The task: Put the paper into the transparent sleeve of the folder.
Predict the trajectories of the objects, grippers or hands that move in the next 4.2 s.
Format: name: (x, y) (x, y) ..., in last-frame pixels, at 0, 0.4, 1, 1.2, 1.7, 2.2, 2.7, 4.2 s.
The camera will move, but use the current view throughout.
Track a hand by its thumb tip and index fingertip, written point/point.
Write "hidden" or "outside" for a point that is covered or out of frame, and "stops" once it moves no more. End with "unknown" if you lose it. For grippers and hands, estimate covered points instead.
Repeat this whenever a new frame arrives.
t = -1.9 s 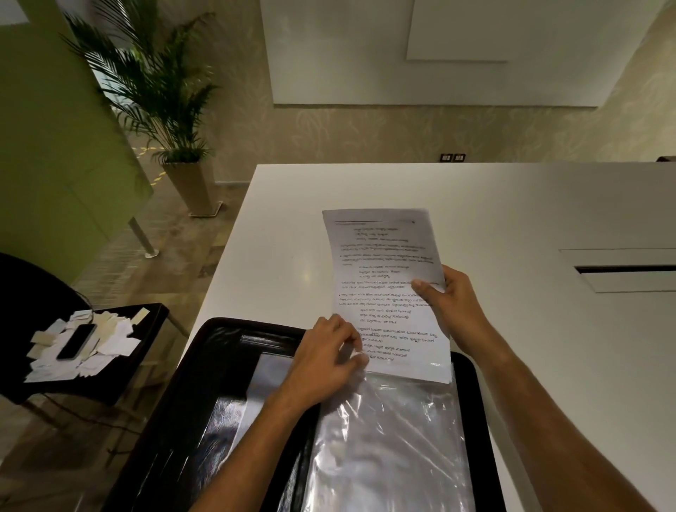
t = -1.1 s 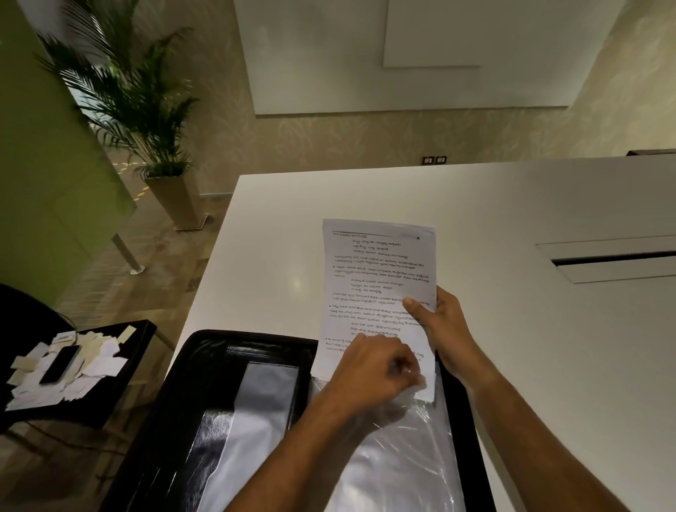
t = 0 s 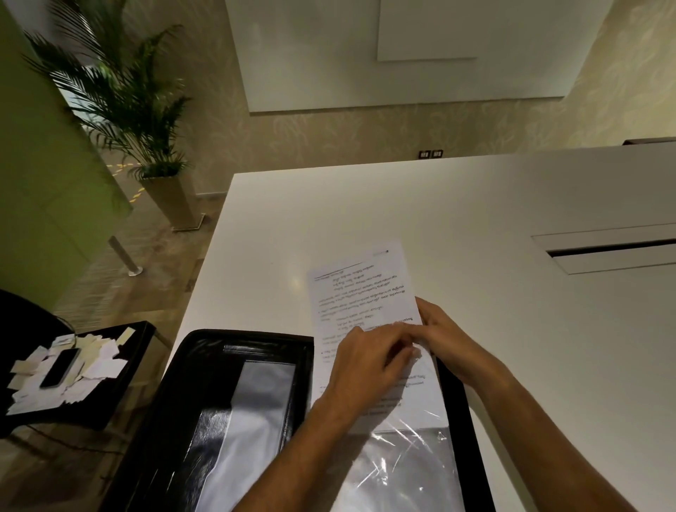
handwritten white paper sheet: (370, 322) (380, 386) (376, 387) (375, 400) (377, 414) (377, 436) (374, 457) (374, 457)
black zip folder with blue stripe: (299, 433) (299, 433) (299, 433) (299, 433) (299, 433) (299, 433) (299, 433) (299, 464)
left hand: (415, 345)/(410, 344) (414, 351)/(406, 352) (375, 358)/(377, 351) (378, 358)/(380, 351) (374, 353)/(375, 346) (377, 350)/(376, 351) (371, 353)/(379, 348) (199, 467)/(170, 444)
right hand: (391, 321)/(380, 294) (400, 325)/(387, 329) (414, 337)/(403, 316) (417, 348)/(401, 335) (406, 322)/(398, 318) (396, 341)/(396, 347) (398, 370)/(402, 367) outside/(360, 487)

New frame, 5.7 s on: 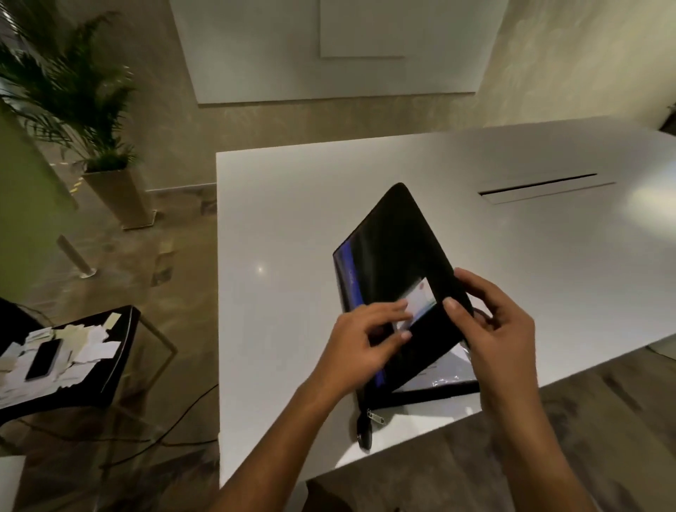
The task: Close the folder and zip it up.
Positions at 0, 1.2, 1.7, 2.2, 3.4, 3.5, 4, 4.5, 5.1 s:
black zip folder with blue stripe: (399, 296) (410, 316) (418, 319) (413, 322) stops
left hand: (405, 331)/(407, 309) (433, 390)/(429, 360) (389, 418)/(355, 404) (369, 413)/(361, 410) (350, 409)/(343, 411) (350, 410)/(344, 409) (503, 409)/(488, 366) (486, 386)/(482, 361) (482, 380)/(480, 362)
right hand: (449, 302)/(458, 273) (481, 361)/(478, 342) (395, 410)/(411, 413) (375, 431)/(379, 428) (486, 409)/(489, 411) (493, 405)/(497, 406) (492, 394)/(496, 403) (503, 383)/(511, 393) (492, 344)/(502, 348)

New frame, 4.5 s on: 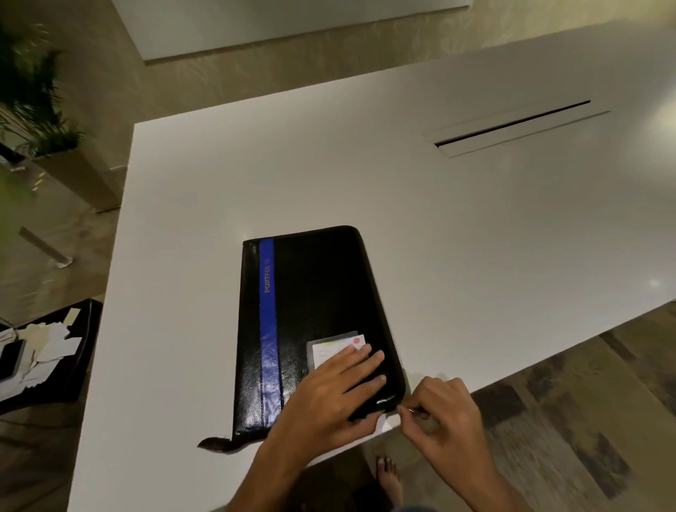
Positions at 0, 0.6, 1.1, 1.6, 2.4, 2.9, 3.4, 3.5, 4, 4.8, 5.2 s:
black zip folder with blue stripe: (315, 329) (314, 330) (315, 328) (312, 326) (315, 318) (312, 311) (311, 299) (311, 298) (310, 301) (344, 309) (348, 312)
left hand: (382, 408)/(382, 376) (378, 401)/(379, 378) (386, 409)/(383, 381) (365, 306)/(344, 280) (347, 255)/(328, 238) (347, 258)/(327, 242) (347, 254)/(327, 237) (345, 253)/(327, 236) (355, 229)/(350, 233) (419, 262)/(420, 258) (345, 229)/(331, 225)
right hand: (401, 403)/(410, 414) (405, 347)/(412, 354) (390, 306)/(395, 311) (385, 307)/(389, 312) (388, 297)/(390, 304) (378, 273)/(383, 278) (361, 234)/(368, 238) (361, 234)/(370, 240) (388, 253)/(394, 256) (424, 254)/(426, 256) (422, 246)/(422, 252)

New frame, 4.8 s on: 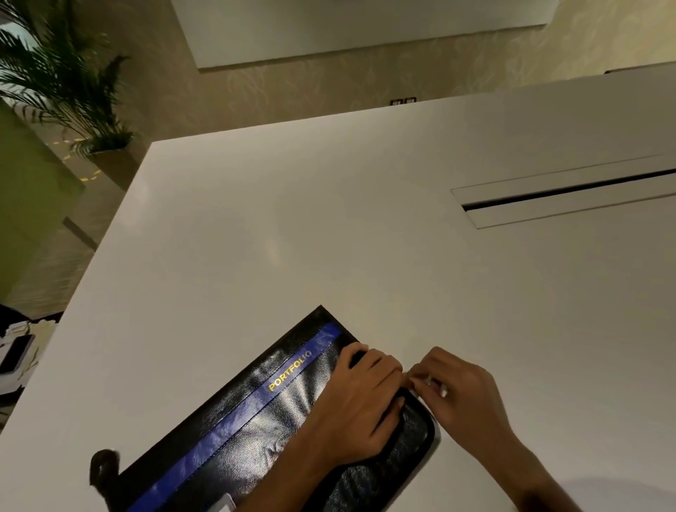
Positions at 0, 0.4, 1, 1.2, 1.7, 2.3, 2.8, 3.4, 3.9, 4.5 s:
black zip folder with blue stripe: (283, 449) (291, 448) (290, 444) (290, 441) (292, 434) (293, 436) (279, 464) (278, 445) (228, 408) (183, 410)
left hand: (399, 398)/(402, 389) (320, 319)/(307, 307) (323, 319)/(319, 316) (322, 319)/(318, 316) (323, 318)/(319, 316) (305, 331)/(291, 333) (266, 384)/(236, 377) (242, 375)/(215, 381) (149, 365)/(128, 386) (97, 395)/(72, 422)
right hand: (413, 377)/(414, 383) (409, 371)/(409, 376) (374, 334)/(373, 340) (357, 322)/(356, 329) (342, 306)/(341, 315) (426, 382)/(450, 421) (353, 483)/outside (370, 476)/(380, 474) (316, 358)/(313, 354) (264, 351)/(256, 344)

